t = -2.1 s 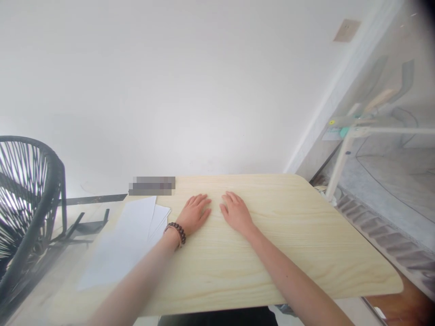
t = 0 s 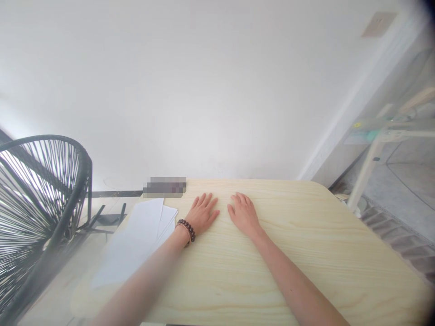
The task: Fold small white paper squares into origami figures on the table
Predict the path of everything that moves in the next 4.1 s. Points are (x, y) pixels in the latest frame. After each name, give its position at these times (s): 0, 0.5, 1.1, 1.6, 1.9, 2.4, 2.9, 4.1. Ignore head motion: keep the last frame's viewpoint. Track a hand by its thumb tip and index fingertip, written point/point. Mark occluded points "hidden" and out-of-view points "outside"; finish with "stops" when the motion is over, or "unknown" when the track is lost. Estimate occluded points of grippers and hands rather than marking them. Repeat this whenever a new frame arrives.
small white paper sheet: (147, 217) (147, 217) (148, 209) (156, 207) (161, 206) (165, 205) (216, 196) (225, 205)
left hand: (218, 213)/(218, 200) (219, 212)/(219, 200) (176, 216)/(167, 210) (175, 214)/(172, 205) (174, 215)/(173, 205) (167, 208)/(171, 202) (213, 206)/(216, 203) (218, 203)/(218, 200)

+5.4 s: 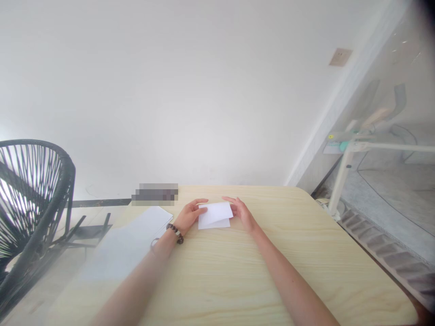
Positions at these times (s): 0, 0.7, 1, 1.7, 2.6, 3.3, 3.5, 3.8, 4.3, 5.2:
small white paper sheet: (215, 215) (215, 218) (215, 218) (217, 219) (216, 219) (217, 223) stops
left hand: (207, 209)/(209, 201) (209, 210)/(210, 205) (210, 212)/(211, 206) (210, 210)/(211, 206) (210, 210)/(211, 207) (211, 211)/(212, 211) (212, 212)/(213, 211) stops
right hand: (237, 200)/(223, 199) (225, 210)/(222, 206) (225, 208)/(223, 207) (226, 209)/(222, 207) (226, 209)/(222, 207) (223, 210)/(221, 210) (221, 210)/(219, 210) stops

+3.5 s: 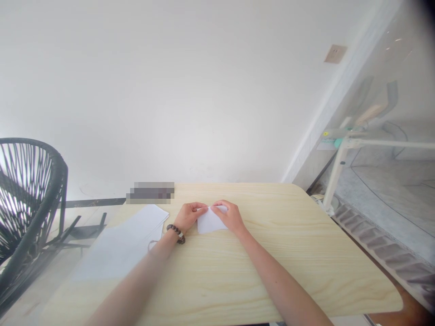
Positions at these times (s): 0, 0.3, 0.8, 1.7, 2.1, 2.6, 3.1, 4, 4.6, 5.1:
right hand: (215, 208)/(213, 208) (214, 208)/(213, 209) (214, 210)/(212, 209) (215, 210)/(212, 210) (215, 211)/(213, 212) (224, 212)/(221, 215) (227, 212)/(220, 203) (222, 209)/(218, 212) stops

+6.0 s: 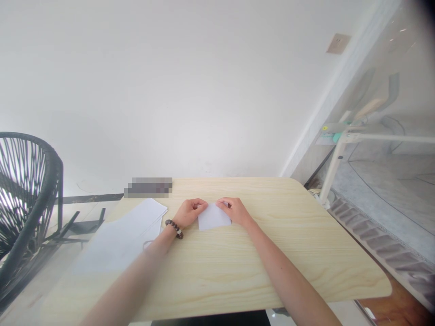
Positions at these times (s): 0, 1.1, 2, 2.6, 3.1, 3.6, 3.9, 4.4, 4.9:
right hand: (219, 204)/(216, 206) (220, 205)/(216, 208) (220, 207)/(218, 212) (230, 203)/(229, 209) (225, 207)/(221, 211) (221, 205)/(219, 210) (227, 202)/(225, 206) (219, 205)/(220, 198) (220, 204)/(219, 204)

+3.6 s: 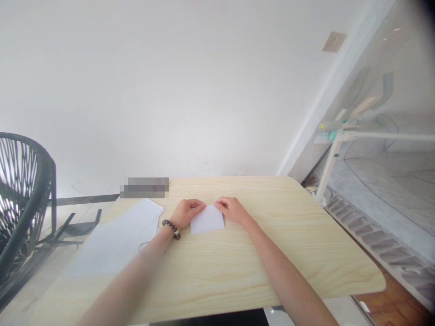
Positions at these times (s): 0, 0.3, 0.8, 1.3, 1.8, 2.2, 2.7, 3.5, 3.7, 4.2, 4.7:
left hand: (204, 206)/(206, 209) (201, 207)/(206, 208) (203, 204)/(204, 203) (206, 210)/(209, 206) (204, 209)/(208, 203) stops
right hand: (218, 204)/(216, 209) (225, 201)/(223, 206) (216, 205)/(217, 197) (217, 204)/(216, 203) (218, 206)/(211, 201) (220, 208)/(210, 202) (220, 208)/(210, 204) (221, 210)/(210, 206) stops

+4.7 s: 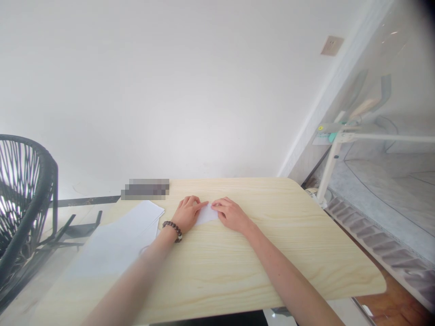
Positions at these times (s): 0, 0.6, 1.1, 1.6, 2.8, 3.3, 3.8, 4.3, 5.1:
small white paper sheet: (207, 214) (206, 215) (208, 213) (207, 216) (203, 226) (204, 226) (204, 224) stops
left hand: (200, 209)/(209, 202) (201, 209)/(210, 204) (203, 209)/(209, 204) (204, 208)/(207, 204) (206, 211)/(208, 213) (207, 212)/(210, 215) (205, 208)/(207, 212) stops
right hand: (220, 212)/(210, 210) (215, 212)/(210, 208) (219, 208)/(220, 213) (217, 210)/(217, 211) (214, 213)/(212, 216) (214, 214)/(212, 218) (214, 212)/(214, 216) (216, 208)/(216, 214) (217, 207)/(216, 212)

